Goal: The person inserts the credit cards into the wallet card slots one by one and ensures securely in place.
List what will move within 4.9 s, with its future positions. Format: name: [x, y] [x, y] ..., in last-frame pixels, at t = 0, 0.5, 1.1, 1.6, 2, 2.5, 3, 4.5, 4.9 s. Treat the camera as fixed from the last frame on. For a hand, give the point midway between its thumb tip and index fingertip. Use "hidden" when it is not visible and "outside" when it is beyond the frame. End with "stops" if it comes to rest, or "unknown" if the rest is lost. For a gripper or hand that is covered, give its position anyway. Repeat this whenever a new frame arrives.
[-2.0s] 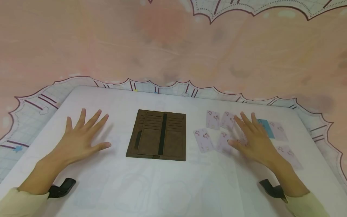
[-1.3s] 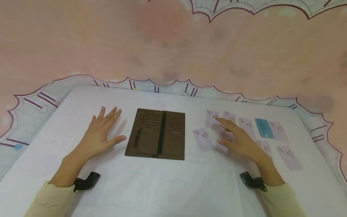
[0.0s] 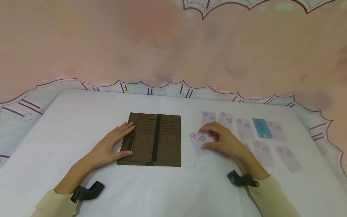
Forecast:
pale pink patterned card: [199, 143] [199, 143] [199, 144] [200, 144] [198, 143] [196, 134] [184, 123] [151, 116] [150, 120]
right hand: [197, 139] [195, 141] [194, 139] [194, 139] [194, 135] [196, 124] [185, 114] [155, 109] [153, 112]

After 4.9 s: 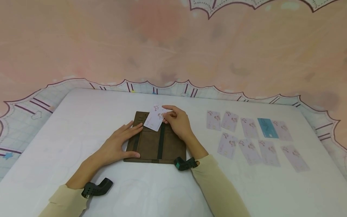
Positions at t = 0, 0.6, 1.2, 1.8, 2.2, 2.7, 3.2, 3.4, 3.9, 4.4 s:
pale pink patterned card: [156, 118] [154, 121] [152, 121] [152, 122] [152, 122] [152, 123] [152, 124] stops
right hand: [159, 111] [157, 113] [155, 114] [155, 116] [155, 117] [154, 118] [154, 120] [154, 121] [153, 123] [153, 124]

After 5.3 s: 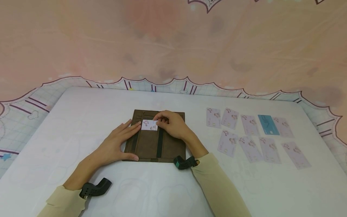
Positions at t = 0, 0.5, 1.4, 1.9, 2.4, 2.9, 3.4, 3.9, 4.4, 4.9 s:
right hand: [152, 122] [152, 123] [152, 126] [151, 127] [152, 128] [151, 128] [151, 128] [151, 128] [152, 125] [200, 105]

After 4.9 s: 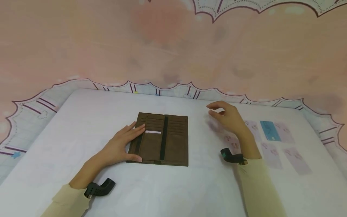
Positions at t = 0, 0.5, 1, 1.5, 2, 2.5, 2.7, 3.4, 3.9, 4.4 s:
pale pink patterned card: [215, 122] [215, 122] [215, 122] [217, 121] [217, 119] [218, 118] [218, 120] [202, 109] [191, 104] [176, 106]
right hand: [203, 109] [218, 114] [214, 120] [213, 120] [213, 118] [216, 111] [217, 110] [203, 99] [192, 95] [178, 98]

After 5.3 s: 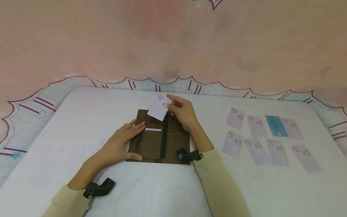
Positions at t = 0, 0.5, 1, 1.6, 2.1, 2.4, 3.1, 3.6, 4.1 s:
pale pink patterned card: [159, 107] [158, 111] [158, 113] [157, 116] [156, 117] [155, 118] stops
right hand: [163, 100] [162, 103] [162, 106] [160, 108] [158, 111] [158, 111] [156, 112] [156, 114] [156, 115]

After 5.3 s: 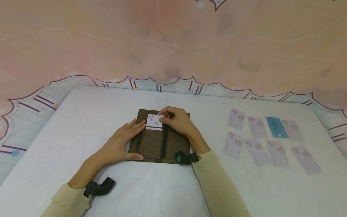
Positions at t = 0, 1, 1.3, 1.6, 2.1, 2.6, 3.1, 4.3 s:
right hand: [156, 117] [154, 122] [154, 124] [153, 124] [152, 123] [152, 124] [152, 124] [198, 101]

